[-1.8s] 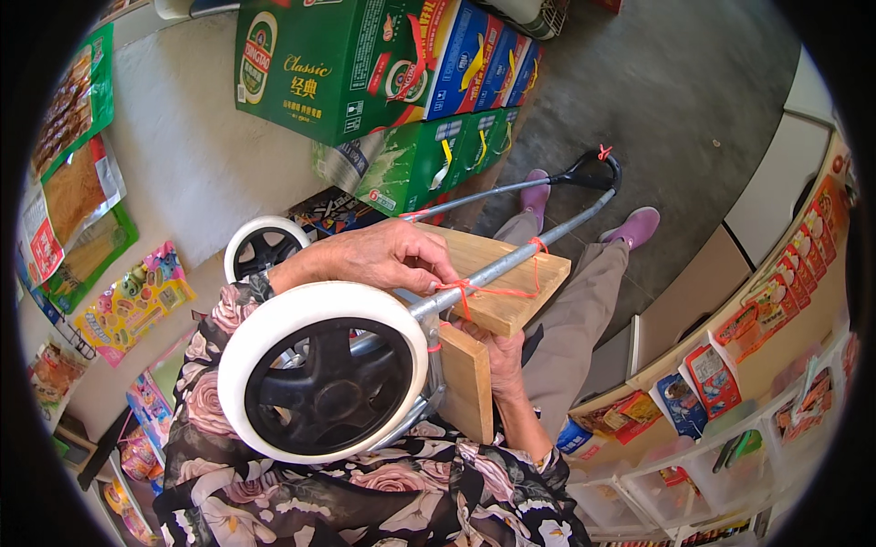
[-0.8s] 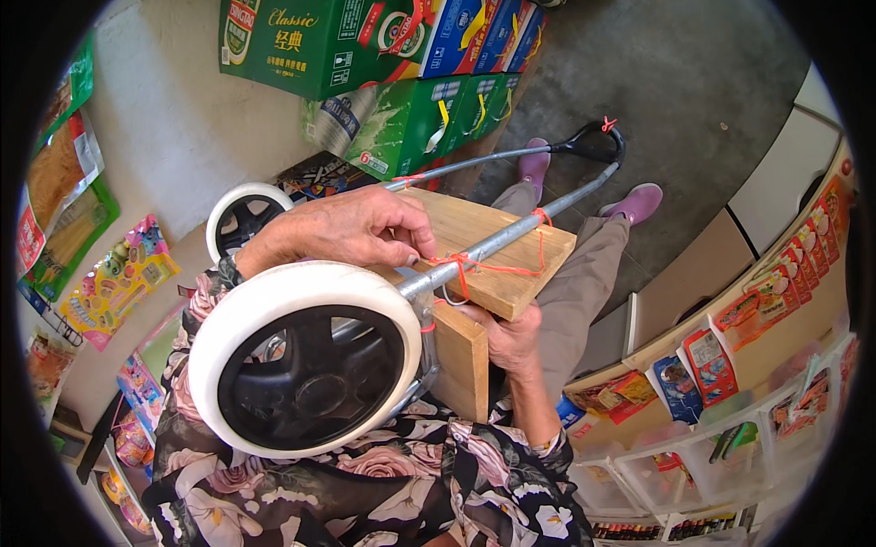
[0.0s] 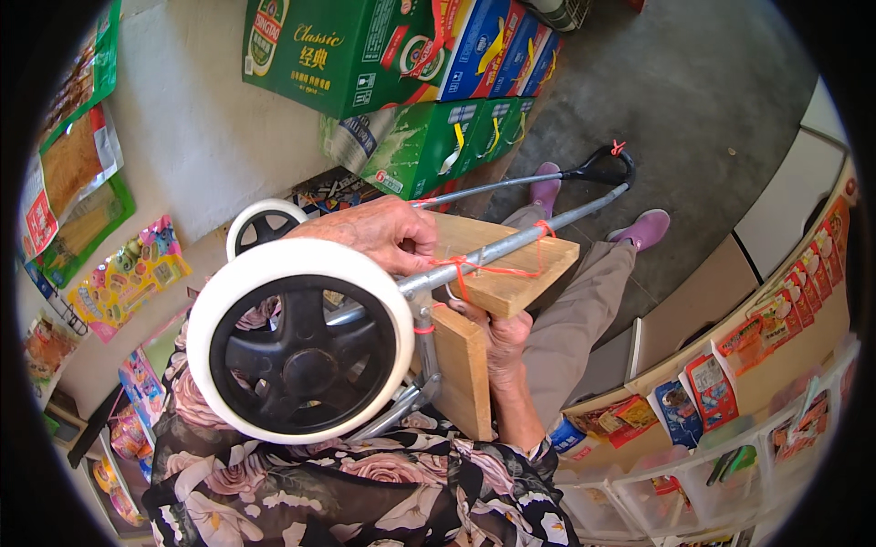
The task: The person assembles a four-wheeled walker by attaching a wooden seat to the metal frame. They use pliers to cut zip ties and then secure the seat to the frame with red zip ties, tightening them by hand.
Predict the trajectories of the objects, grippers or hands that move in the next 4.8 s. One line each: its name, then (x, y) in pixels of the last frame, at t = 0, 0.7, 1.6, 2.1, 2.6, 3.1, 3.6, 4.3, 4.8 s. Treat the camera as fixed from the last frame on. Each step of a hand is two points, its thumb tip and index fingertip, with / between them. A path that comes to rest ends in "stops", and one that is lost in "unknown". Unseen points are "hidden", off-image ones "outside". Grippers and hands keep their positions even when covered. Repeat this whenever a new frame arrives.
wheeled metal cart frame with wooden boards: (431, 276) (430, 293) (431, 313) (444, 324) (434, 319) (431, 301) (480, 331) (453, 323) (502, 273)
left hand: (423, 276)/(411, 260) (435, 289)/(416, 261) (440, 286)/(427, 270) (446, 293)/(430, 276) (438, 302)/(429, 288) (398, 260)/(397, 249) (477, 221)/(463, 213) (352, 237)/(349, 217) (271, 421)/(253, 410)
right hand: (450, 305)/(462, 284) (474, 320)/(531, 302) (485, 313)/(495, 283) (482, 314)/(498, 284) (471, 300)/(492, 277) (548, 346)/(571, 305) (518, 390)/(552, 362) (540, 381)/(544, 359) (631, 338)/(633, 308)

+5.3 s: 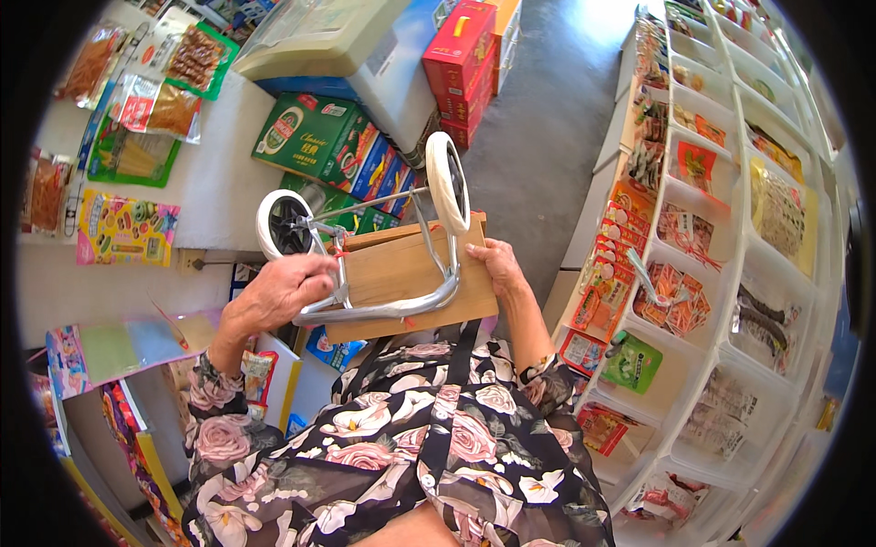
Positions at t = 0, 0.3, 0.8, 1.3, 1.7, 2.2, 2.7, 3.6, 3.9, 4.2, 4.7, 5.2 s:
wheeled metal cart frame with wooden boards: (400, 260) (437, 230) (405, 149) (281, 64) (250, 115) (353, 185) (417, 219) (460, 239) (412, 215) (371, 209) (326, 156) (305, 158)
left hand: (334, 285)/(332, 271) (389, 274)/(387, 259) outside unknown
right hand: (468, 248)/(465, 245) (516, 213)/(510, 215) (557, 134)/(536, 129) (469, 48)/(461, 72) (472, 80)/(452, 85) (767, 155)/(711, 118) (557, 171)/(517, 177) (463, 148)/(468, 151) (393, 132)/(398, 134) (305, 130)/(306, 131) (246, 120)/(243, 124) (237, 113)/(236, 116)

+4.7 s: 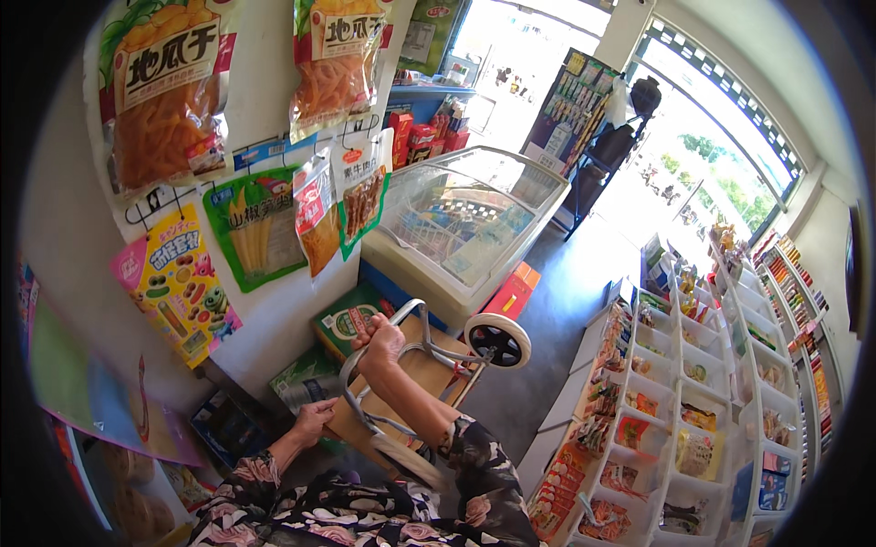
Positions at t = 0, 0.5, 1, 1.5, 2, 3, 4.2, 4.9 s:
wheeled metal cart frame with wooden boards: (415, 383) (381, 365) (364, 369) (365, 375) (370, 368) (360, 358) stops
left hand: (334, 411)/(339, 400) (318, 377)/(326, 371) (304, 368)/(308, 364) (297, 370)/(302, 380) (281, 370)/(290, 380) (343, 405)/(336, 415) (317, 420)/(317, 420) (327, 426)/(321, 405)
right hand: (376, 316)/(376, 321) (354, 290)/(354, 294) (347, 294)/(344, 294) (337, 301)/(338, 313) (447, 411)/(443, 405) (439, 495)/(436, 496) (371, 461)/(368, 459) (349, 419)/(346, 418)

